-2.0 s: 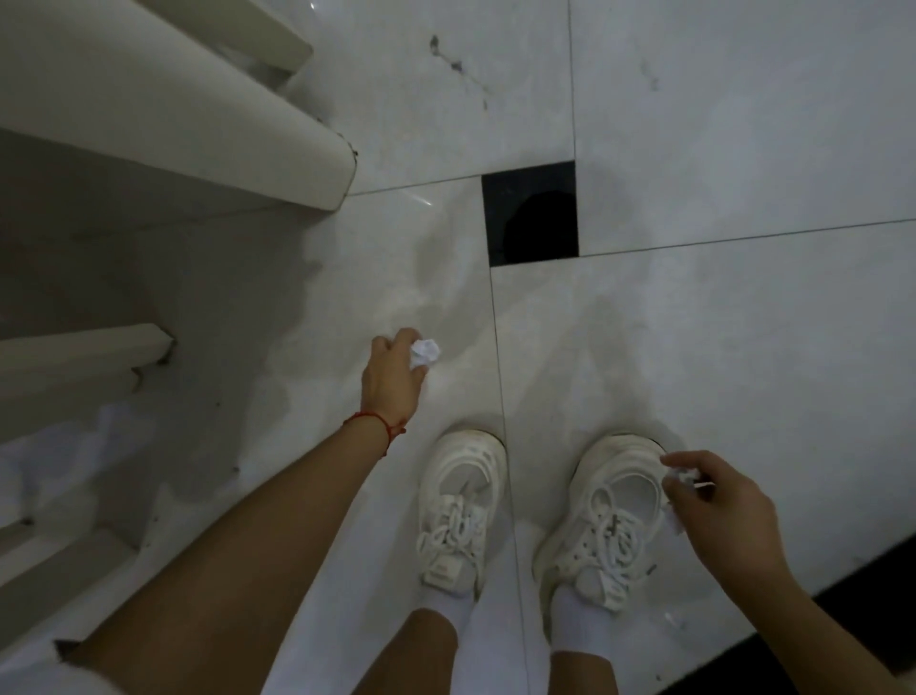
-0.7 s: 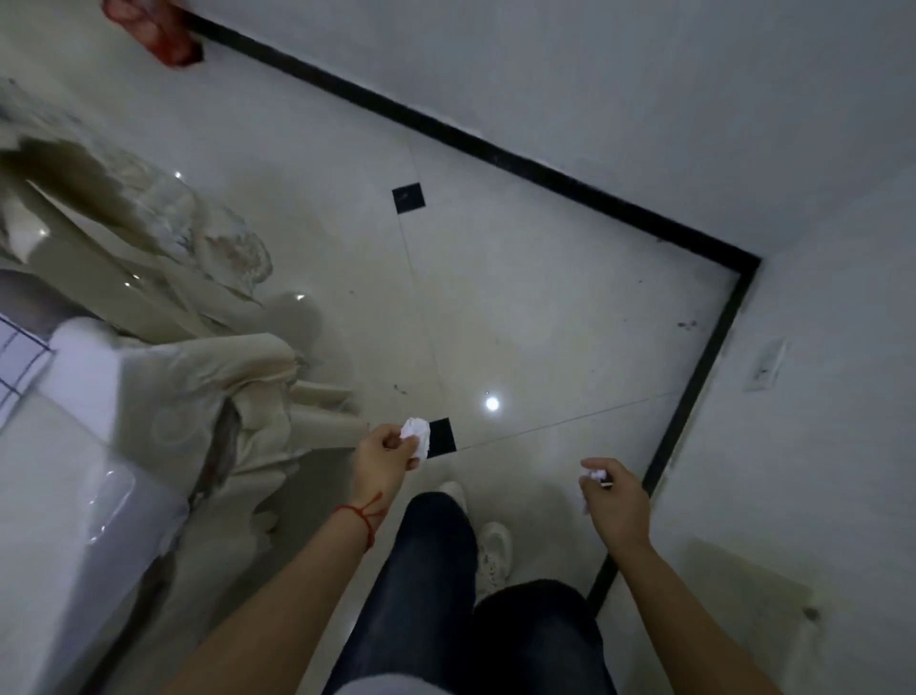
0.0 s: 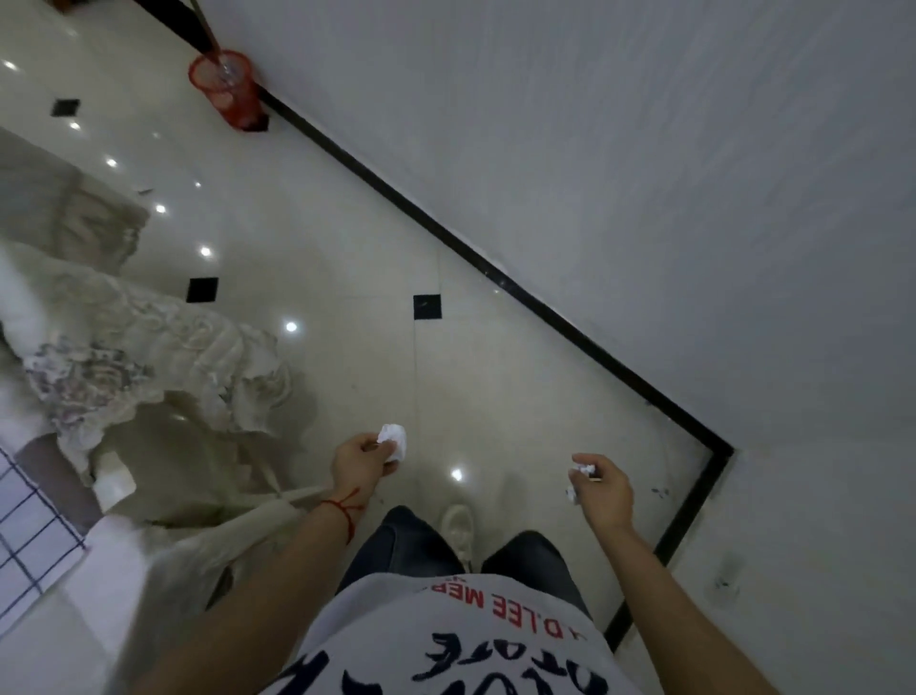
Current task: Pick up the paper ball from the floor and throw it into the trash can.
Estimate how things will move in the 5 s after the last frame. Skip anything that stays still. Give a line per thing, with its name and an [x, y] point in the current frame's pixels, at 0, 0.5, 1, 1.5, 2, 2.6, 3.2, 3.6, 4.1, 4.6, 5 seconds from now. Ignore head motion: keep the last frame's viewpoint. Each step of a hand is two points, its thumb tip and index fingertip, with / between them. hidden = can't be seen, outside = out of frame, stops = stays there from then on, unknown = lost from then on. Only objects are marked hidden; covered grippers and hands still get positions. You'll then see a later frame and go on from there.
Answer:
crumpled white paper ball: [392, 441] [334, 298] [234, 233] [116, 83] [49, 55] outside outside [176, 10] hidden hidden hidden
crumpled white paper ball: [582, 476] [522, 286] [383, 132] [314, 70] outside outside outside [204, 6] hidden hidden hidden
left hand: [391, 442]/[390, 441] [338, 301]/[338, 299] [237, 231]/[241, 230] [117, 89]/[112, 79] [56, 65]/[45, 49] outside outside [171, 3]/[174, 16] [140, 15]/[143, 29] [79, 78]/[85, 93] [48, 132]/[60, 144]
right hand: [575, 472]/[569, 463] [516, 287]/[513, 283] [380, 132]/[377, 134] [309, 68]/[310, 73] outside outside outside [198, 3]/[204, 9] [189, 1]/[197, 11] [126, 19]/[136, 29] [85, 78]/[95, 86]

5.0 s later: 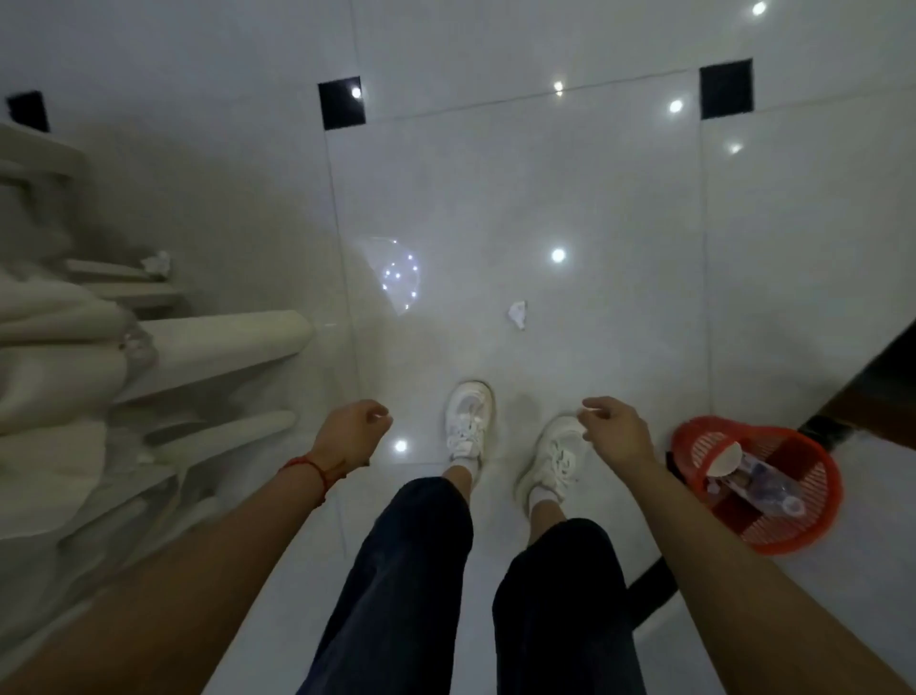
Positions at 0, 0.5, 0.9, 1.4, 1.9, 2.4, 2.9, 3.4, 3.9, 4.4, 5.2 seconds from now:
crumpled white paper ball: [518, 314] [518, 314] [510, 321] [508, 332] [537, 322] [661, 306] [582, 35] outside outside outside outside
left hand: [387, 413]/[386, 414] [422, 365]/[424, 369] [415, 395]/[415, 397] [417, 382]/[418, 383] [382, 410]/[386, 409] [271, 459]/[297, 459] [154, 307]/[157, 317] outside outside outside [92, 93]/[100, 94]
right hand: [577, 413]/[579, 406] [510, 322]/[519, 307] [507, 329]/[510, 317] [501, 334]/[503, 332] [515, 315]/[522, 323] [633, 289]/[630, 304] outside/[544, 2] outside outside outside outside

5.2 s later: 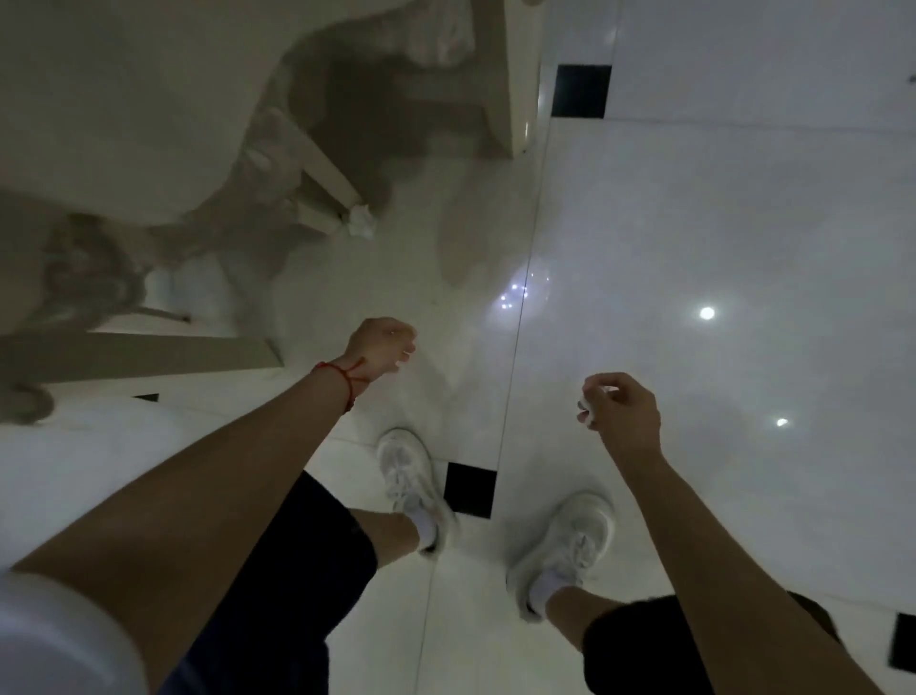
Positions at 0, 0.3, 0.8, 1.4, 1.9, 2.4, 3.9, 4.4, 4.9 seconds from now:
crumpled white paper ball: [587, 408] [541, 377] [511, 338] [518, 345] [571, 416] [727, 656] outside outside outside
crumpled white paper ball: [361, 221] [361, 221] [369, 219] [420, 267] [465, 376] [388, 534] outside outside outside
left hand: [413, 329]/[418, 331] [403, 288]/[398, 285] [381, 233]/[364, 207] [428, 269]/[424, 268] [478, 374]/[482, 382] [424, 525]/[414, 544] outside outside outside
right hand: [586, 386]/[583, 386] [542, 364]/[538, 362] [509, 325]/[506, 327] [518, 336]/[514, 333] [570, 402]/[568, 395] [711, 588]/[724, 607] outside outside outside

